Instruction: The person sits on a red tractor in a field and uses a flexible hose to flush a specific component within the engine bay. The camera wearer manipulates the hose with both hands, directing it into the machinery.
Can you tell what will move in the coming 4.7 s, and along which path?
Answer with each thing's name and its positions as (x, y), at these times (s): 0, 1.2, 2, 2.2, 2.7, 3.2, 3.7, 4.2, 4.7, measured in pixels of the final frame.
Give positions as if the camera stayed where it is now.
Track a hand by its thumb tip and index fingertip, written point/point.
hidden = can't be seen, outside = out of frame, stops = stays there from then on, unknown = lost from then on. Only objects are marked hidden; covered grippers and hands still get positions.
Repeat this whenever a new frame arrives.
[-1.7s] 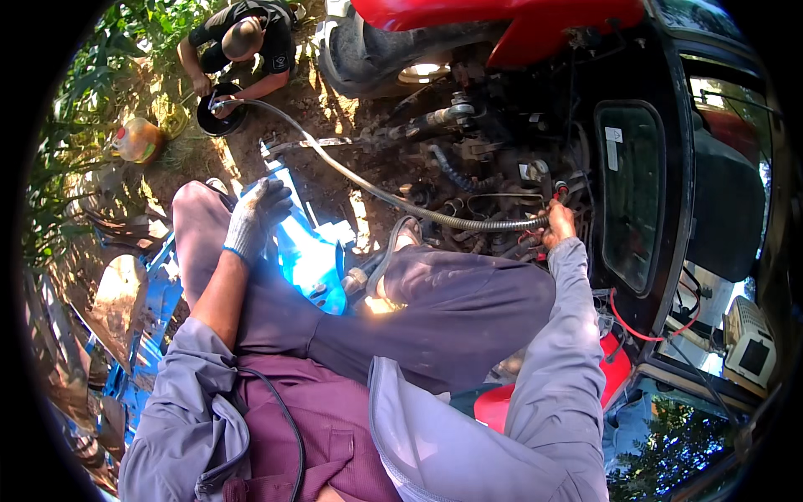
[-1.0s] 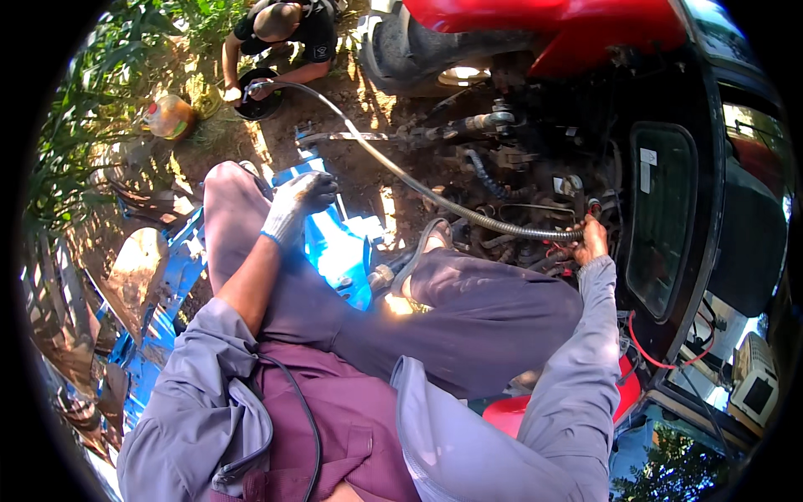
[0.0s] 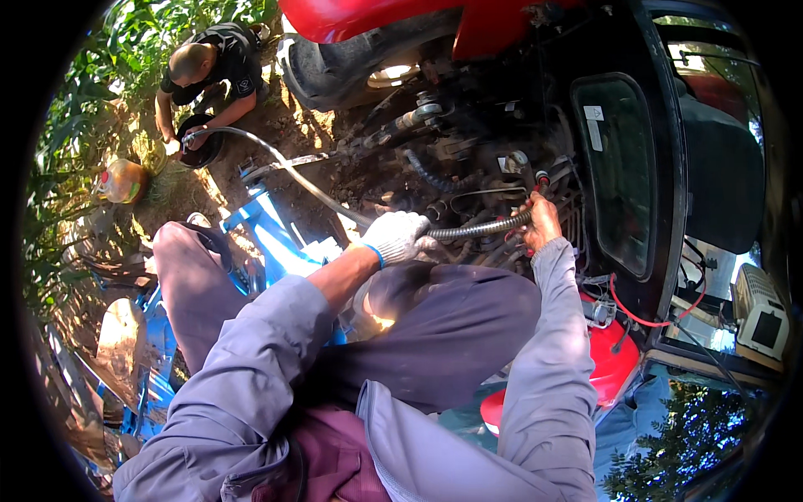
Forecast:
flexible hose with coiled metal guard: (366, 222) (342, 249) (344, 250) (338, 250) (332, 252) (334, 247) (340, 249) stops
left hand: (434, 243)/(420, 231) (413, 252)/(397, 245) (404, 260)/(391, 251) (397, 254)/(385, 250) (389, 249)/(377, 248) (386, 244)/(370, 248) (380, 245)/(368, 252) (375, 249)/(365, 256) (383, 245)/(370, 254)
right hand: (534, 190)/(528, 199) (529, 183)/(521, 190) (525, 193)/(520, 202) (524, 192)/(519, 201) (518, 192)/(514, 198) (512, 187)/(507, 194) (508, 175)/(502, 187) (507, 177)/(500, 188) (514, 177)/(506, 186)

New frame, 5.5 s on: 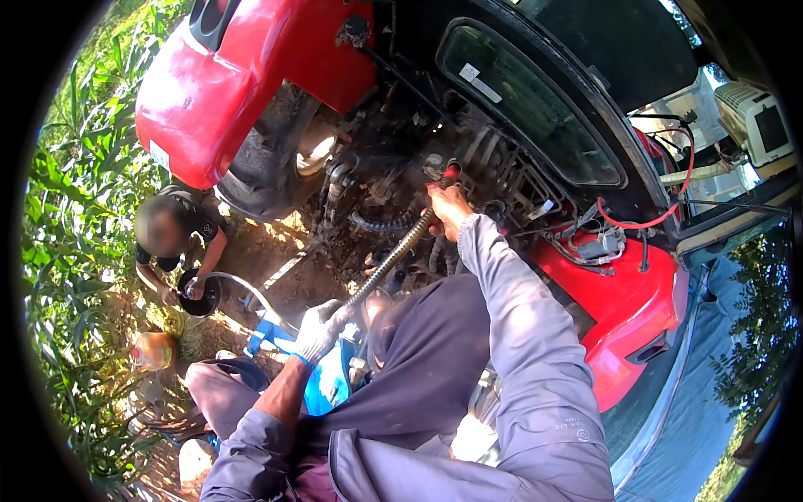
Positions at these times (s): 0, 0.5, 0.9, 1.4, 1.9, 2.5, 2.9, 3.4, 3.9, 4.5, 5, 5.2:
flexible hose with coiled metal guard: (314, 330) (314, 329) (312, 327) (313, 327) (315, 333) (320, 332) (322, 331) (324, 335) (329, 335) (327, 334) (324, 333) (334, 329)
left hand: (349, 309)/(346, 318) (350, 310)/(347, 318) (350, 308)/(346, 317) (350, 313)/(344, 318) (356, 314)/(347, 315) (364, 318)/(351, 318) (364, 321)/(353, 320) (368, 323)/(357, 324) (368, 323)/(360, 317) (366, 319)/(357, 317) (364, 315)/(356, 311) (369, 307)/(364, 301)
right hand: (429, 184)/(430, 196) (429, 185)/(432, 197) (431, 185)/(431, 195) (434, 190)/(438, 197) (445, 197)/(447, 205) (459, 199)/(459, 211) (459, 199)/(457, 213) (465, 202)/(462, 214) (469, 199)/(465, 211) (466, 195)/(463, 208) (456, 192)/(455, 203) (457, 184)/(458, 195)

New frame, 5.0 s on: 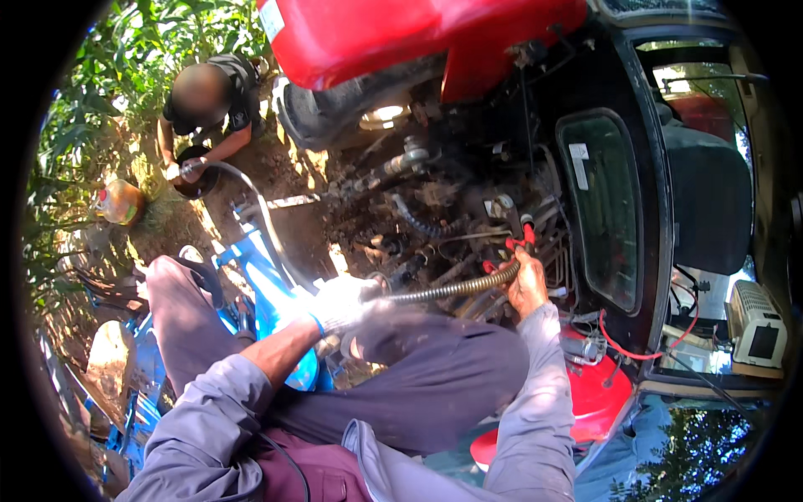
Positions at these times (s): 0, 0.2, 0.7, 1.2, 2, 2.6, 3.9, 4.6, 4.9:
flexible hose with coiled metal guard: (331, 299) (343, 299) (343, 292) (353, 294) (349, 286) (346, 289) stops
left hand: (389, 308)/(377, 297) (401, 304)/(390, 292) (405, 295)/(385, 287) (412, 297)/(391, 293) (417, 298)/(397, 294) (414, 297)/(393, 294) (403, 300)/(388, 294) (411, 301)/(390, 297) (411, 300)/(390, 297)
right hand: (521, 246)/(511, 253) (525, 239)/(517, 247) (518, 229)/(511, 236) (526, 232)/(518, 239) (533, 228)/(526, 236) (529, 225)/(523, 233) stops

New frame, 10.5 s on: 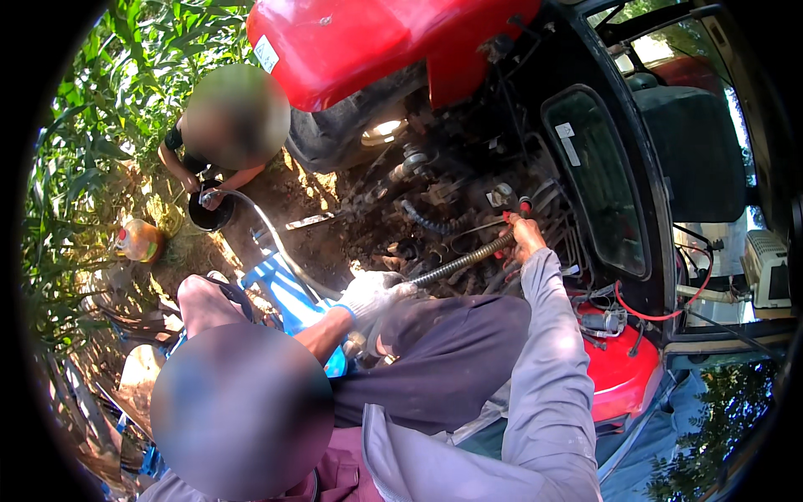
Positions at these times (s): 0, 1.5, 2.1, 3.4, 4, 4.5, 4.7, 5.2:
right hand: (511, 211)/(506, 219) (511, 210)/(509, 218) (511, 219)/(507, 227) (516, 220)/(512, 229) (528, 224)/(521, 237) (531, 224)/(523, 236) stops

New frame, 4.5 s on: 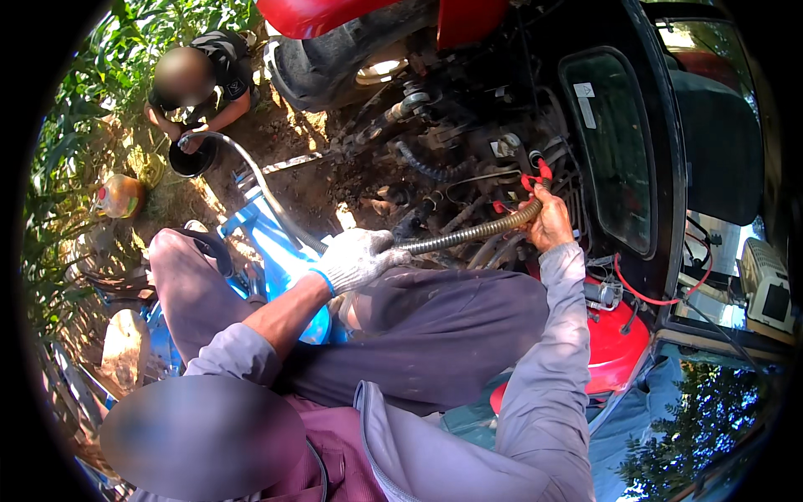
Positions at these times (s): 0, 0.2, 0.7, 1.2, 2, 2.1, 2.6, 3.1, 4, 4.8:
left hand: (404, 257)/(386, 251) (405, 258)/(387, 250) (405, 258)/(387, 252) (402, 258)/(384, 251) (393, 258)/(378, 254) (391, 256)/(380, 254) (390, 244)/(376, 251) (400, 244)/(382, 248) (385, 248)/(374, 248) (383, 245)/(370, 251)
right hand: (541, 182)/(531, 194) (541, 182)/(532, 194) (545, 188)/(534, 195) (538, 187)/(526, 194) (518, 177)/(512, 188) (519, 176)/(511, 186) (514, 170)/(507, 176) (522, 167)/(516, 173) (509, 176)/(506, 183) (505, 175)/(502, 181)

